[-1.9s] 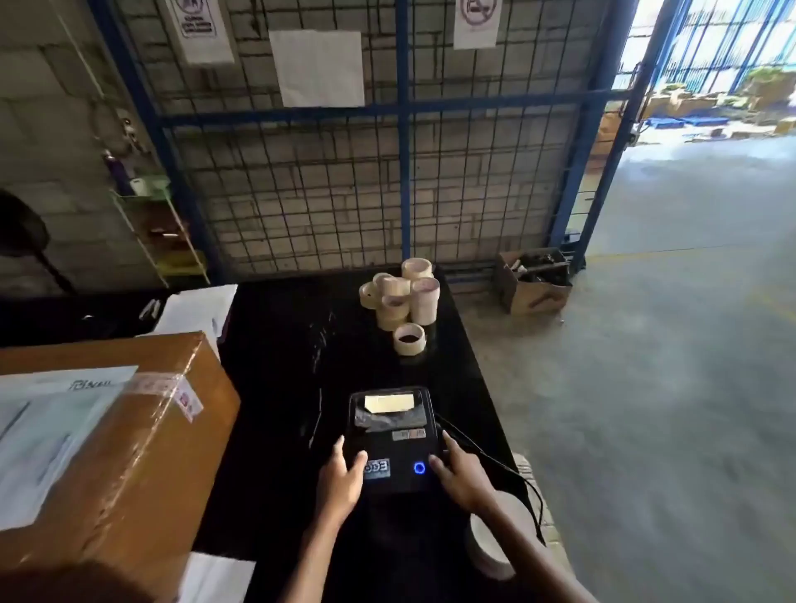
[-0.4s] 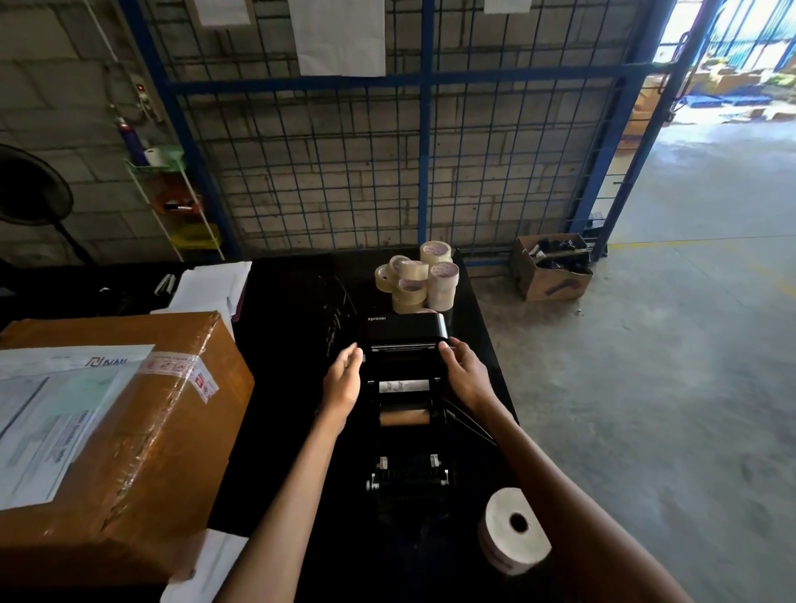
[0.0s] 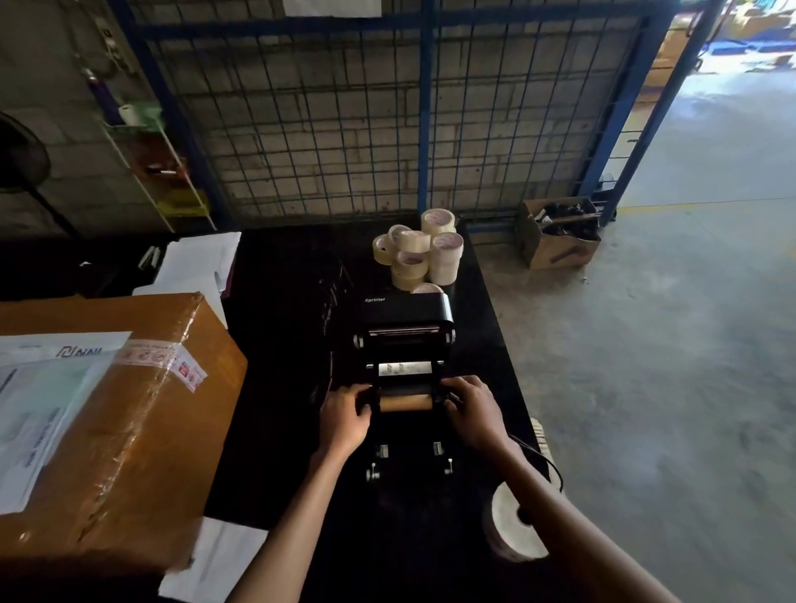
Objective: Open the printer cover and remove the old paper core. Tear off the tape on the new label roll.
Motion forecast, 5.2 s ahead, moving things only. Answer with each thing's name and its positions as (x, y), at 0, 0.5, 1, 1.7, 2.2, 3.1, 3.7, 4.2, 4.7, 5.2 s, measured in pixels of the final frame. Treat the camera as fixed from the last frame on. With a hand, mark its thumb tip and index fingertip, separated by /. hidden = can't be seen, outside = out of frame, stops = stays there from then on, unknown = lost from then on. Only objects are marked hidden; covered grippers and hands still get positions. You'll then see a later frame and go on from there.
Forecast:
brown cardboard paper core: (405, 403) (405, 401) (408, 408) (461, 505) (448, 562) (422, 565) (409, 568) stops
white label roll: (516, 522) (516, 522) (516, 522) (516, 522) (516, 522) (516, 522) (525, 520) (510, 504) (490, 509) (491, 529)
orange tape strip: hidden hidden hidden hidden hidden hidden hidden (515, 505) (506, 517) (507, 533)
black roll spindle: (435, 402) (434, 400) (440, 410) (497, 507) (488, 552) (524, 600) stops
black spindle end plate: (376, 403) (376, 402) (377, 409) (346, 552) hidden hidden hidden hidden hidden hidden
left hand: (367, 405)/(366, 386) (374, 408)/(371, 393) (373, 403)/(376, 403) (369, 573)/(349, 553) (434, 583)/(435, 545) (425, 562)/(421, 534) (494, 506)/(501, 495) (492, 493)/(482, 493) (481, 503)/(472, 497) (482, 520)/(464, 502)
right hand: (446, 402)/(443, 381) (435, 404)/(435, 392) (445, 414)/(444, 411) (506, 510)/(499, 504) (502, 553)/(498, 552) (544, 585)/(562, 556) (520, 559)/(530, 515) (519, 532)/(525, 513) (500, 503)/(488, 478) (499, 518)/(492, 499)

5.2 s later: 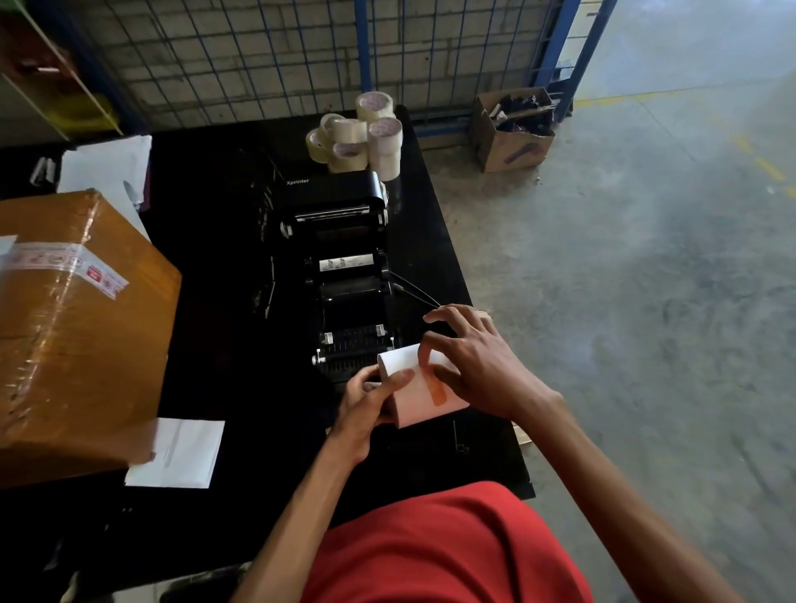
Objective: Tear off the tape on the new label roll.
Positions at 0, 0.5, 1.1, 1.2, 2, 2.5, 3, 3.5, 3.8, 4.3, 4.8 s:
white label roll: (423, 383) (383, 369) (358, 378) (361, 379) (362, 404) (356, 399) (360, 407) (394, 401) (420, 368) (447, 371) (437, 380)
orange tape strip: (432, 378) (460, 397) (445, 402) stops
black roll spindle: (454, 435) (454, 435) (449, 437) (448, 437) (442, 439) (438, 372) (429, 381) (440, 401) (382, 361) (410, 363) (396, 375)
black spindle end plate: hidden hidden hidden hidden hidden hidden hidden hidden hidden (301, 441) (309, 403)
left hand: (410, 372)/(400, 366) (365, 364)/(371, 366) (339, 377)/(347, 373) (342, 378)/(349, 374) (340, 399)/(349, 396) (334, 395)/(345, 391) (338, 400)/(351, 396) (373, 386)/(379, 387) (384, 333)/(388, 343) (317, 459)/(295, 437) (319, 426)/(305, 413)
right hand: (425, 368)/(420, 355) (478, 387)/(474, 370) (448, 398)/(451, 373) (454, 394)/(458, 374) (460, 452)/(458, 453) (478, 376)/(473, 375) (464, 376)/(458, 371) (431, 393)/(420, 394) (451, 364)/(431, 356) (476, 365)/(456, 349) (460, 370)/(442, 361)

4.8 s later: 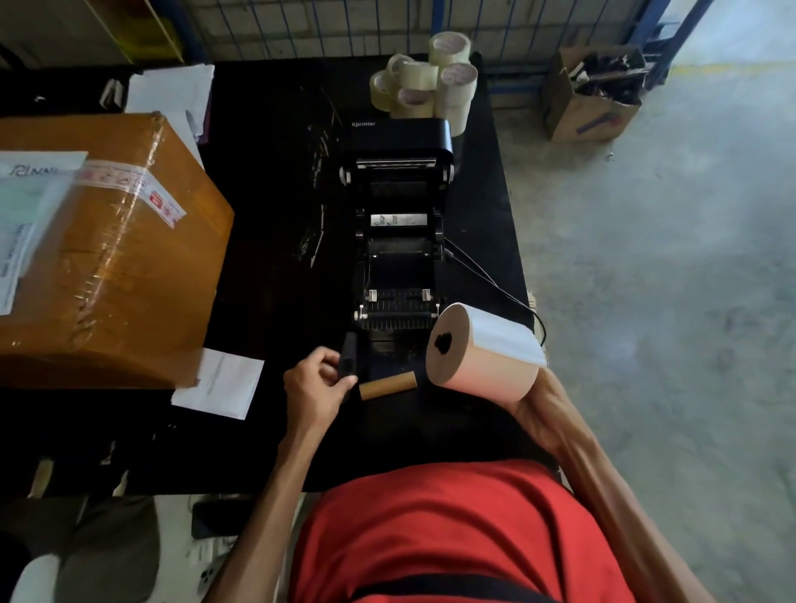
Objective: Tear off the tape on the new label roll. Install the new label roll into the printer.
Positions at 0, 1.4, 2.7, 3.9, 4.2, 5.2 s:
white label roll: (485, 354) (489, 329) (399, 232) (396, 248) (394, 240) (395, 253)
black roll spindle: (443, 343) (430, 321) (439, 231) (428, 248) hidden hidden
black spindle end plate: (348, 357) (438, 316) (363, 232) (365, 252) hidden hidden
left hand: (355, 381)/(343, 366) (439, 340)/(427, 319) (350, 231)/(354, 222) (354, 258)/(361, 254) (363, 249)/(366, 259) (368, 280)/(365, 287)
right hand: (510, 348)/(490, 336) (533, 308)/(503, 295) (437, 246)/(438, 229) (428, 257)/(430, 245) (435, 247)/(434, 259) (421, 282)/(424, 288)

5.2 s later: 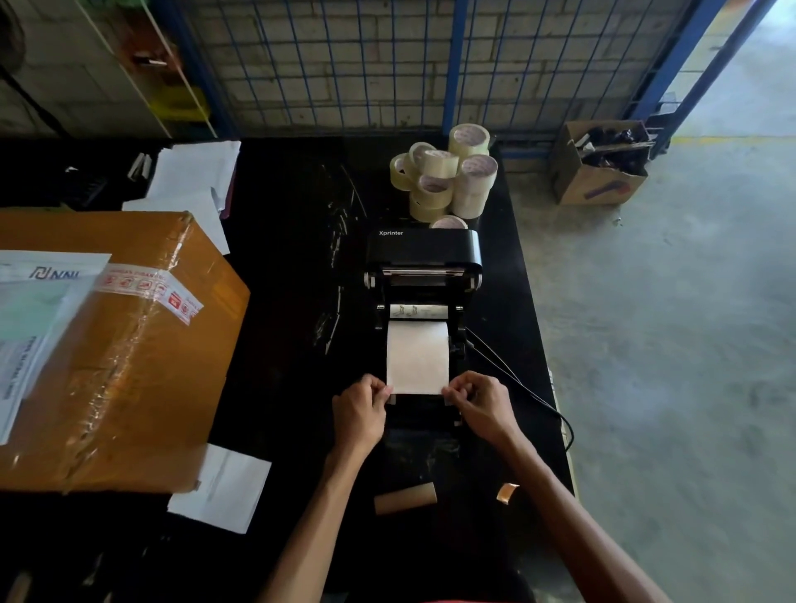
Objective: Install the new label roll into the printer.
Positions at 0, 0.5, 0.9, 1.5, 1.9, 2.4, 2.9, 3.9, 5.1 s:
left hand: (388, 384)/(384, 392) (392, 380)/(387, 387) (395, 383)/(390, 394) (390, 384)/(381, 389) (419, 425)/(409, 389) (416, 433)/(410, 397) (423, 456)/(414, 417) (419, 459)/(418, 416) (400, 476)/(390, 507)
right hand: (445, 391)/(449, 398) (448, 384)/(446, 392) (455, 384)/(447, 387) (445, 383)/(459, 375) (449, 389)/(460, 390) (444, 414)/(440, 385) (443, 436)/(443, 405) (438, 456)/(444, 437) (444, 487)/(452, 513)

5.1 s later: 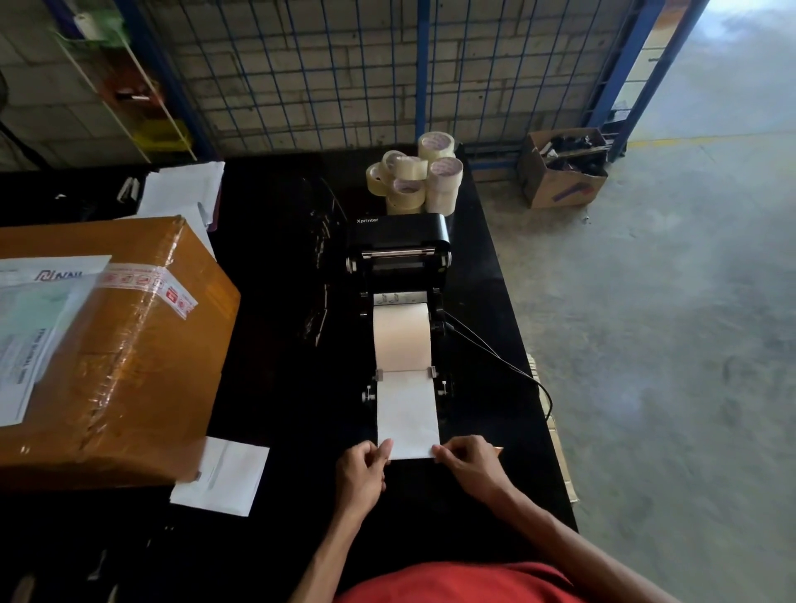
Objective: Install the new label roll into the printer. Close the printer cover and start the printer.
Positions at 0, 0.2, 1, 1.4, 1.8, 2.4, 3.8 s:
black label printer cover: (398, 245) (398, 245) (402, 306) (406, 343) stops
white label roll: (403, 341) (408, 428) (408, 428) (408, 428) (408, 428) (408, 428) hidden
left hand: (391, 440)/(383, 468) (379, 440)/(368, 477) (349, 322)/(359, 352) (366, 384)/(342, 385) (368, 390)/(351, 388) (368, 388)/(353, 377) (367, 390)/(354, 381)
right hand: (432, 446)/(440, 468) (445, 443)/(461, 470) (456, 306)/(448, 331) (447, 380)/(449, 385) (448, 382)/(454, 369) stops

